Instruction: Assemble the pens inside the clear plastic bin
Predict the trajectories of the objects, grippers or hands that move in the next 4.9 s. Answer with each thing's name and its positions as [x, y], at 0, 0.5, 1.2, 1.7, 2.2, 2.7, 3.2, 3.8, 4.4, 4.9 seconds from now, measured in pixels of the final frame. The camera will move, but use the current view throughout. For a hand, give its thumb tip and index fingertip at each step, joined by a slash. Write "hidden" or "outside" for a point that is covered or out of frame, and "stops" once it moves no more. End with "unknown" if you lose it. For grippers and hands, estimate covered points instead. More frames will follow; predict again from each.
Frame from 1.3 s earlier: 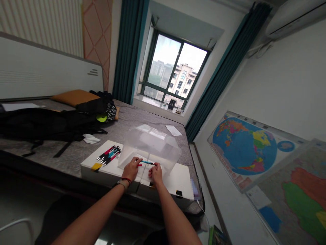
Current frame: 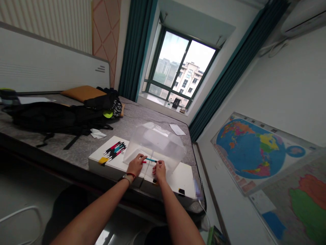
teal pen: [152, 161] [151, 161] [151, 160] [151, 160] [152, 160] [151, 159] [151, 160] [121, 158] [109, 143] [111, 146]
red pen part: [144, 162] [144, 162] [144, 163] [144, 163] [144, 162] [144, 162] [145, 163] [109, 171] [101, 145] [105, 146]
left hand: [141, 163]/[147, 157] [141, 163]/[147, 157] [140, 163]/[147, 157] [141, 163]/[147, 156] [141, 162]/[147, 156] [140, 163]/[147, 156] [141, 163]/[148, 157] [117, 165]/[118, 158] [107, 147]/[102, 147] [109, 148]/[105, 148]

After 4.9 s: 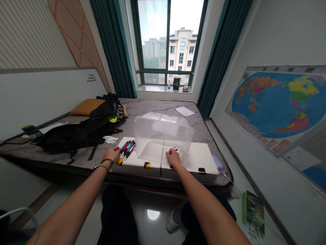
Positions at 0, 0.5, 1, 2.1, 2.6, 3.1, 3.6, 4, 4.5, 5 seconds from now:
red pen part: [117, 148] [114, 146] [137, 150] [155, 151] stops
left hand: [121, 149]/[118, 150] [120, 145]/[118, 143] [141, 151]/[143, 151] [155, 151]/[156, 152] stops
right hand: [167, 152]/[168, 155] [167, 152]/[168, 155] [167, 152]/[168, 155] [172, 146]/[168, 144] [172, 146]/[171, 146] [168, 146]/[166, 145] [165, 147]/[163, 147] [162, 145]/[160, 146] [160, 148]/[159, 149] [171, 145]/[170, 144]

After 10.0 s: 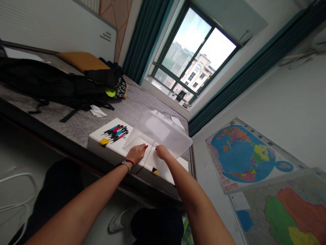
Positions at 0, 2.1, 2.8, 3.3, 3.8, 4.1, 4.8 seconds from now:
black pen barrel: [160, 153] [160, 153] [162, 138] [161, 138] [160, 138] [160, 139] [152, 143]
right hand: [158, 151]/[156, 150] [163, 144]/[161, 144] [161, 140]/[162, 142] [161, 139]/[163, 142] [160, 139]/[162, 142] [160, 140]/[162, 142] [163, 146]/[164, 143]

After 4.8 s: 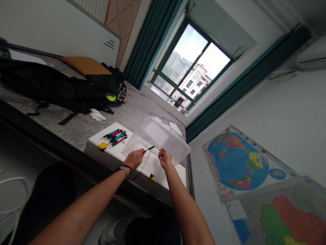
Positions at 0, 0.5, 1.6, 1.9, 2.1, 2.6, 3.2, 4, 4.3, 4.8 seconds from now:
black pen barrel: [151, 148] [151, 147] [150, 148] [150, 149] [151, 150] [153, 157] stops
right hand: [161, 151]/[163, 149] [157, 142]/[160, 141] [157, 143]/[156, 143] [155, 146]/[155, 147] [156, 148]/[157, 149] [157, 154]/[154, 162] [159, 154]/[154, 162] [157, 157]/[156, 157] [157, 157]/[156, 157] [156, 156]/[154, 163]

